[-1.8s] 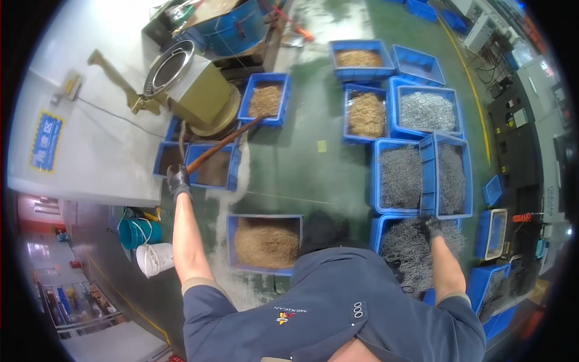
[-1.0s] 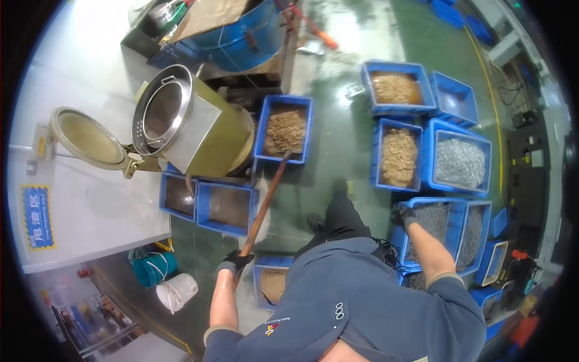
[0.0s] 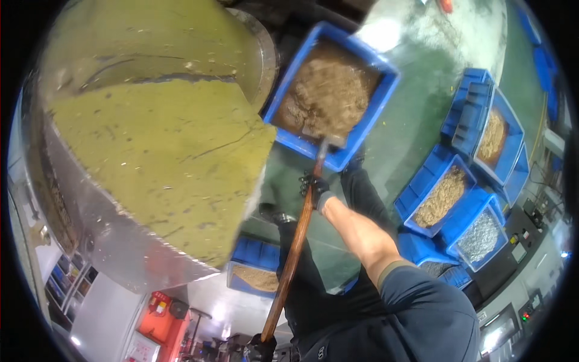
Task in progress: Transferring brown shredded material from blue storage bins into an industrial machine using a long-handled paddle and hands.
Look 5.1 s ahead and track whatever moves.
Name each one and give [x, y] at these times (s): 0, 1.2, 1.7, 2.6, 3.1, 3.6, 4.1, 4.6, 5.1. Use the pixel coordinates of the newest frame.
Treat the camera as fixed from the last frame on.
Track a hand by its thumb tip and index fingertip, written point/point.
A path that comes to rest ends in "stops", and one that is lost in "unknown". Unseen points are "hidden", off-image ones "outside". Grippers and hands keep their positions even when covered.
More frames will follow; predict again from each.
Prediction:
long wooden-handled shovel: [302, 226] [309, 232] [303, 237] [285, 216] [283, 240] [246, 332] outside outside [145, 333]
brown shredded shavings: [329, 98] [323, 100] [332, 115] [331, 94] [328, 98] [374, 127] [453, 142] hidden outside
left hand: [256, 339]/[261, 338] [275, 351]/[280, 345] [257, 343]/[264, 347] [248, 308]/[245, 307] [249, 329]/[243, 328] outside outside outside outside
right hand: [304, 175]/[300, 173] [313, 178]/[310, 180] [311, 191]/[307, 190] [293, 171]/[290, 175] [288, 198]/[287, 195] [278, 261]/[277, 264] [274, 297]/[276, 308] [106, 284]/[117, 303] [71, 218]/[75, 223]

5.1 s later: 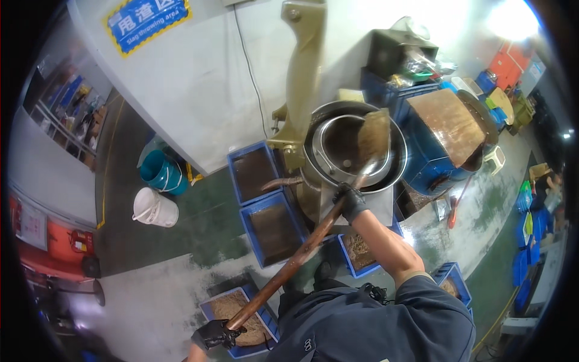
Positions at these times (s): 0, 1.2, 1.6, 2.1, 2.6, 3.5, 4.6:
long wooden-handled shovel: [316, 237] [314, 283] [305, 283] [369, 247] [353, 250] [311, 289] [330, 284]
brown shredded shavings: [372, 136] [346, 152] stops
left hand: [238, 335]/[243, 332] [221, 328]/[221, 321] [221, 297]/[225, 285] [397, 237]/[394, 235] [375, 255]/[373, 248] [254, 335]/[252, 325] [294, 332]/[293, 319]
right hand: [339, 185]/[340, 188] [362, 252]/[353, 249] [340, 263]/[334, 265] [362, 240]/[354, 238] [353, 240]/[349, 237] [320, 274]/[317, 274] [335, 261]/[332, 264]

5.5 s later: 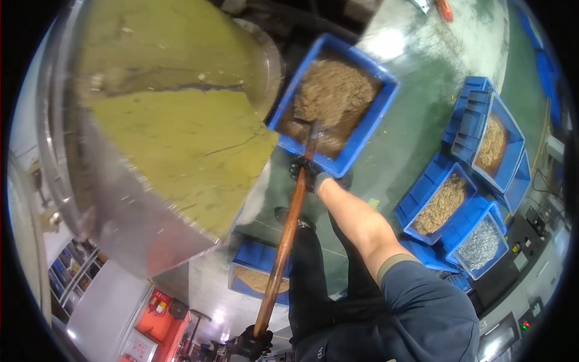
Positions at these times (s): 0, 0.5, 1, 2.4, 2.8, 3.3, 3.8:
long wooden-handled shovel: [296, 208] [303, 214] [302, 224] [291, 287] [252, 344] [246, 359] outside
left hand: [273, 332]/[269, 329] [276, 317]/[273, 315] [261, 325]/[267, 319] outside/[244, 359] outside outside outside
right hand: [301, 157]/[300, 159] [306, 168]/[304, 169] [306, 190]/[304, 188] [304, 234]/[302, 230] [283, 264]/[286, 272] [288, 264]/[290, 275] [284, 271]/[287, 280]

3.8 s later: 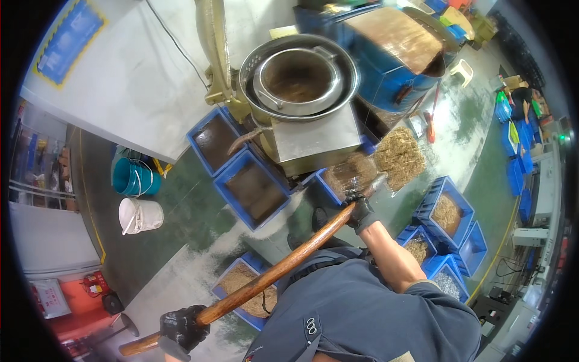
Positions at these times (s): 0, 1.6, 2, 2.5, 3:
long wooden-handled shovel: [317, 241] [279, 170] [279, 178] [308, 213] [298, 224]
left hand: [206, 322]/[205, 313] [260, 314]/[266, 321] [264, 322]/[269, 326] [244, 323]/[244, 317] [207, 270]/[205, 259]
right hand: [352, 191]/[352, 195] [280, 129]/[277, 136] [277, 140]/[275, 145] [318, 184]/[311, 182] [325, 199]/[317, 198]

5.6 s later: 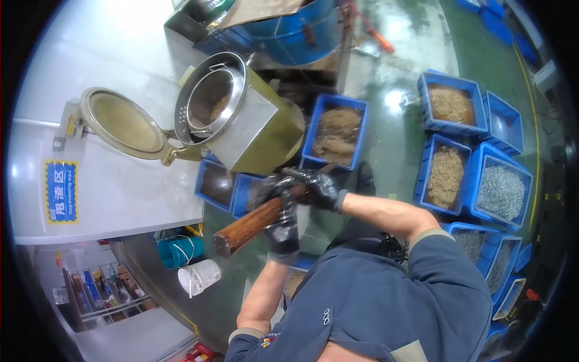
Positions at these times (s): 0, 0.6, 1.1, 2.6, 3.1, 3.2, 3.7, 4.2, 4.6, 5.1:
long wooden-handled shovel: [297, 190] [271, 204] [295, 225] [285, 226] [251, 200] [256, 203] [308, 207] [323, 203] [323, 204] [328, 208]
left hand: [288, 198]/[276, 186] [195, 228]/[209, 210] [250, 292]/[258, 278] [248, 269]/[262, 254] [242, 239]/[235, 223] [240, 251]/[234, 238] [272, 304]/[266, 304] [282, 292]/[283, 292] [284, 299]/[291, 300] [279, 314]/[286, 310]
right hand: [295, 197]/[288, 174] [276, 212]/[267, 201] [297, 245]/[287, 243] [297, 225]/[289, 223] [349, 147]/[343, 148] [331, 167]/[329, 172] [319, 183]/[318, 189] [330, 175]/[328, 176] [331, 179]/[329, 179] [327, 183]/[326, 182]

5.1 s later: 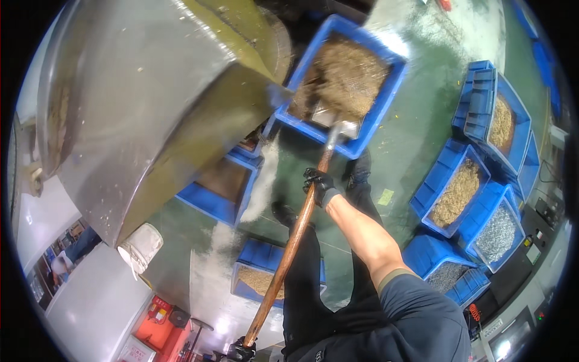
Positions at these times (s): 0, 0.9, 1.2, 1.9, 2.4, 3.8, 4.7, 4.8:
long wooden-handled shovel: [305, 215] [294, 241] [301, 247] [303, 303] [279, 349] outside outside outside
left hand: [240, 340]/[247, 339] [239, 343]/[242, 339] [248, 352]/[250, 348] outside outside outside outside outside
right hand: [310, 173]/[309, 172] [296, 196]/[295, 195] [308, 194]/[308, 191] [314, 228]/[314, 225] [304, 260]/[310, 267] [268, 262]/[266, 288] [53, 240]/[62, 256] [32, 239]/[36, 248]

